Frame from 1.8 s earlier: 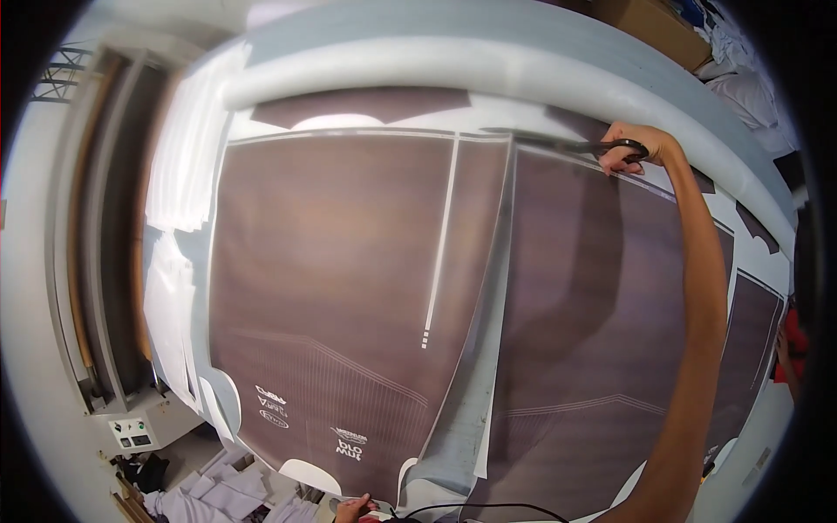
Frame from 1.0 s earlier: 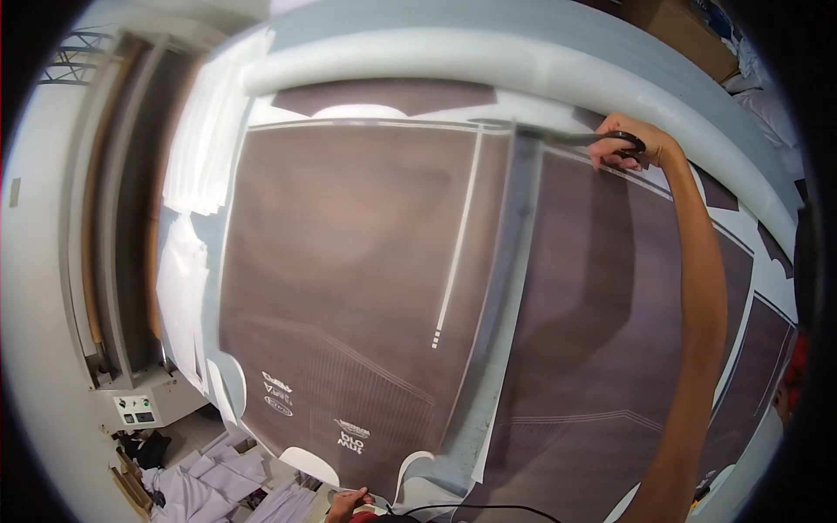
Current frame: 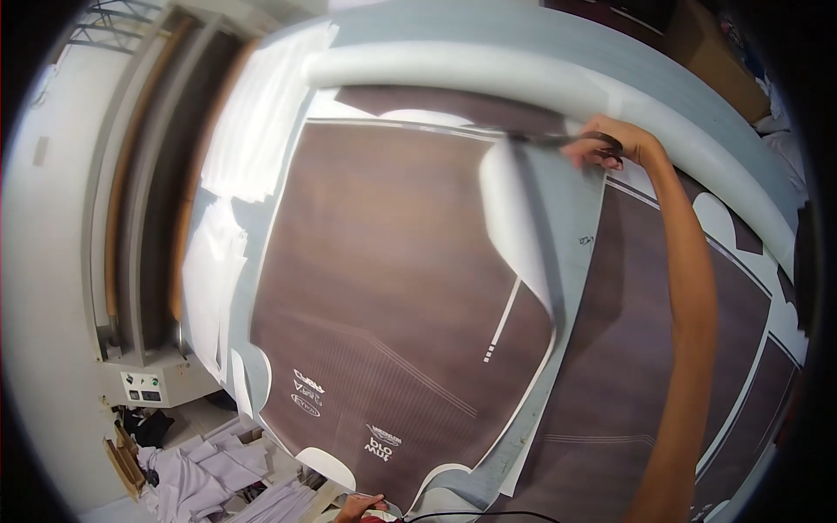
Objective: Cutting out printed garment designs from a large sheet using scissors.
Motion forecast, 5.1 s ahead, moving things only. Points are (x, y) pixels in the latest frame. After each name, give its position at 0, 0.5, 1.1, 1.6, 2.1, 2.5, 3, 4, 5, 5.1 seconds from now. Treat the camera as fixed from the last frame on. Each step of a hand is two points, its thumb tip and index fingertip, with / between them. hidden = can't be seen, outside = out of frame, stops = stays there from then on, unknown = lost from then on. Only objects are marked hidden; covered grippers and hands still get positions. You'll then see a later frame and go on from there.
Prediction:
large black scissors: (565, 140) (552, 135) (537, 123) (545, 123) (510, 118) (431, 59) outside outside outside outside
brown paper jersey panel with logos: (390, 294) (402, 306) (413, 325) (429, 346) (433, 380) (430, 372) (363, 406) stops
left hand: (379, 496)/(382, 505) (387, 510)/(389, 517) outside outside outside outside outside outside outside outside
right hand: (567, 152)/(588, 167) (553, 147)/(578, 162) (532, 139)/(567, 152) (521, 146)/(567, 158) (483, 135)/(566, 145) (417, 119)/(505, 122) outside outside outside outside

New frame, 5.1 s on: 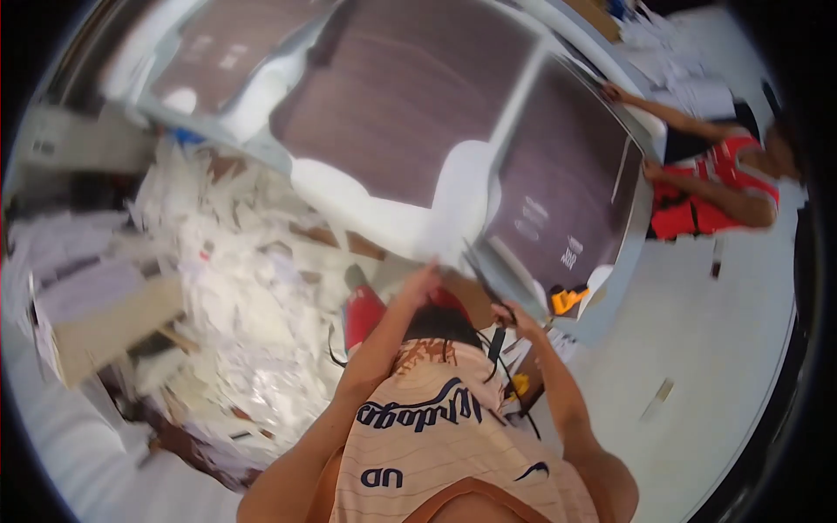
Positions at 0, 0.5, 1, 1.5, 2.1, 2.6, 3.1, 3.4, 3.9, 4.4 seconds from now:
large black scissors: (487, 285) (485, 259) (478, 248) (470, 230) (433, 211) (401, 218) (386, 209) (361, 199) (320, 189) (310, 193)
curved white paper offcut: (386, 222) (390, 231) (395, 228) (395, 230) (388, 228) (360, 223) (342, 210) (334, 209) (312, 204) (315, 204)
left hand: (437, 258)/(435, 269) (448, 246)/(441, 245) (449, 249)/(447, 249) (447, 249)/(445, 249) (450, 251)/(445, 249) (418, 268)/(415, 271) (364, 229)/(368, 230) (368, 230)/(370, 231) (363, 231)/(364, 229) (335, 253)/(337, 254)
right hand: (493, 305)/(494, 313) (496, 283)/(507, 287) (488, 268)/(499, 271) (477, 247)/(489, 247) (444, 227)/(458, 223) (407, 234)/(418, 235) (398, 229)/(412, 227) (370, 218)/(381, 217) (319, 208)/(332, 208) (304, 205)/(318, 206)

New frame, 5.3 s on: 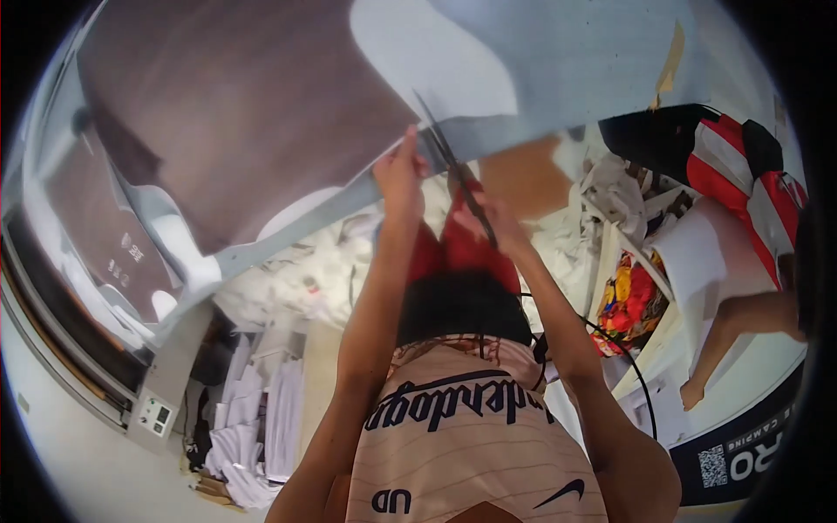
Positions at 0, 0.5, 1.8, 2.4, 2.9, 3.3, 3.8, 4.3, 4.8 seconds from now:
large black scissors: (455, 170) (451, 157) (409, 103) (391, 98) (363, 92) (361, 99) (342, 80) (334, 47) (338, 19)
left hand: (411, 127)/(413, 145) (408, 128)/(407, 151) (390, 123)/(389, 149) (335, 155)/(345, 174) (317, 182)/(333, 180) (350, 151)/(328, 131) (310, 128)/(307, 131) (301, 120)/(296, 124) (301, 117)/(292, 125)
right hand: (454, 211)/(476, 220) (456, 202)/(471, 203) (405, 132)/(419, 145) (364, 141)/(376, 148) (350, 126)/(368, 143) (342, 124)/(354, 138) (322, 107)/(323, 127) (314, 71)/(305, 93) (318, 40)/(307, 65)

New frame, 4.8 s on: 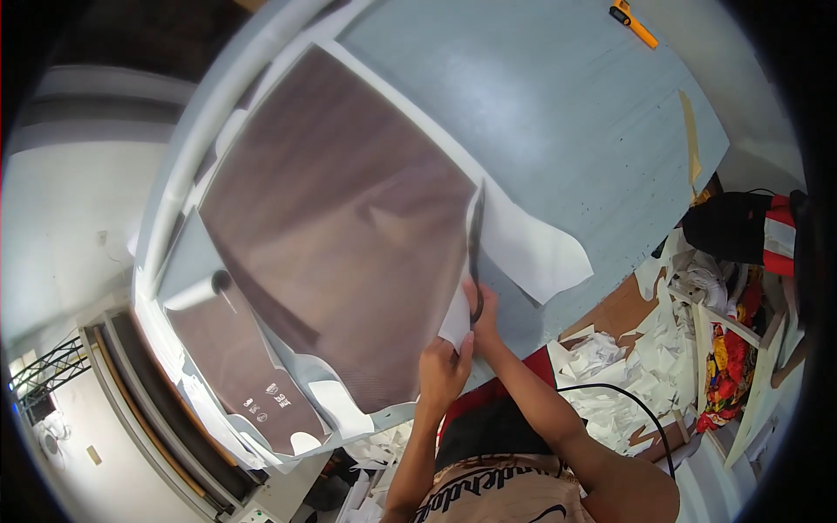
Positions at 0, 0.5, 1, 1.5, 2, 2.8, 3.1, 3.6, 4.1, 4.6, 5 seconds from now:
large black scissors: (475, 255) (507, 248) (514, 236) (508, 225) (498, 215) (486, 199) (466, 178) (433, 146) (399, 111) (363, 83) (343, 68)
left hand: (469, 339)/(461, 342) (492, 338)/(482, 345) (501, 337)/(494, 335) (502, 340)/(495, 339) (504, 336)/(495, 341) (529, 286)/(518, 257) stops
right hand: (467, 277)/(461, 293) (505, 277)/(524, 293) (516, 265)/(532, 278) (512, 256)/(529, 267) (501, 248)/(521, 257) (491, 232)/(513, 242) (471, 207)/(494, 216) (430, 166)/(456, 178) (393, 124)/(418, 133) (357, 95)/(384, 104) (331, 76)/(354, 82)

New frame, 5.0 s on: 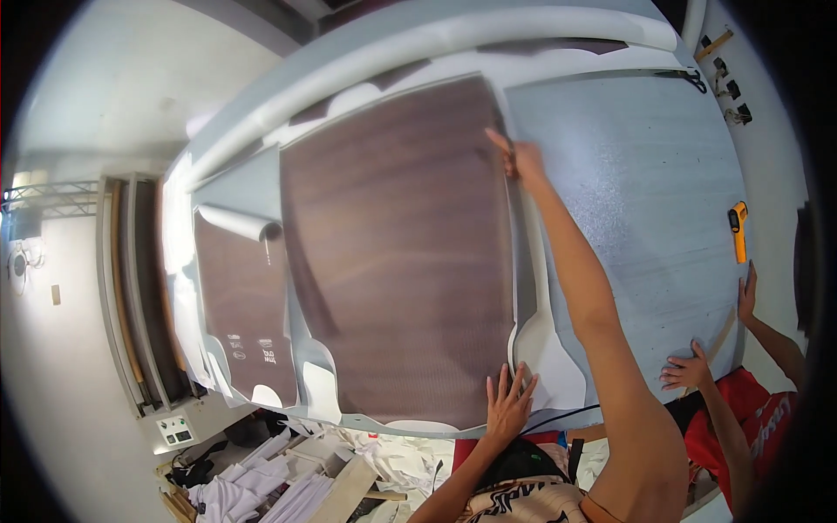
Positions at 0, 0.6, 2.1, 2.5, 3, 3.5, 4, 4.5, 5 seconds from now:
large black scissors: (505, 135) (540, 190) (537, 57) (532, 54) (515, 54) (472, 56) (424, 72) (381, 89) (338, 109)
left hand: (531, 400)/(539, 375) (495, 412)/(476, 393) (464, 429)/(464, 429) (461, 434)/(467, 433) (457, 435)/(463, 434) (461, 431)/(464, 434) (461, 427)/(470, 430) stops
right hand: (491, 136)/(506, 154) (536, 199)/(545, 225) (542, 59)/(560, 68) (543, 58)/(554, 64) (524, 56)/(534, 63) (480, 61)/(491, 64) (435, 75)/(445, 77) (391, 91)/(400, 92) (343, 114)/(354, 113)

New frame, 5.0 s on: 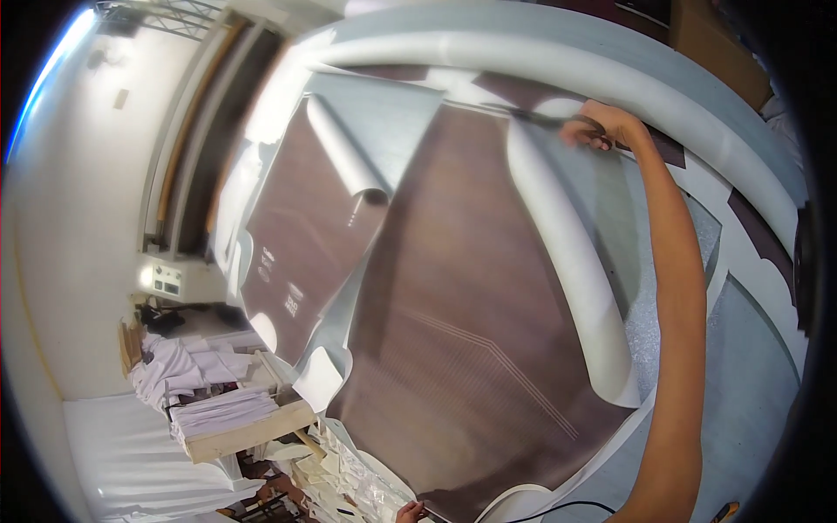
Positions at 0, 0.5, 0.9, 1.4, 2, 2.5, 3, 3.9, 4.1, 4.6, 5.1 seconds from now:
large black scissors: (562, 123) (520, 113) (580, 176) outside (402, 489) (320, 395) (311, 392) (334, 445) (337, 450) (339, 451) (353, 451)
plain brown paper jersey panel: (477, 320) (460, 313) (462, 338) (326, 393) (263, 378) (305, 297) (286, 264) (278, 267) stops
left hand: (420, 500)/(426, 501) (423, 501)/(428, 503) (427, 498)/(430, 504) (356, 510)/(357, 501) (207, 370)/(212, 369) (240, 361)/(244, 355) (258, 351)/(264, 343) (278, 340)/(283, 341) (272, 326)/(277, 331) (266, 328)/(274, 332) (294, 336)/(302, 331)
right hand: (565, 135)/(576, 144) (519, 126)/(533, 130) (583, 206)/(597, 211) outside (393, 488)/(399, 474) (318, 390)/(317, 388) (294, 386)/(320, 376) (333, 444)/(337, 438) (336, 448)/(340, 442) (337, 450)/(343, 446) (347, 447)/(354, 440)

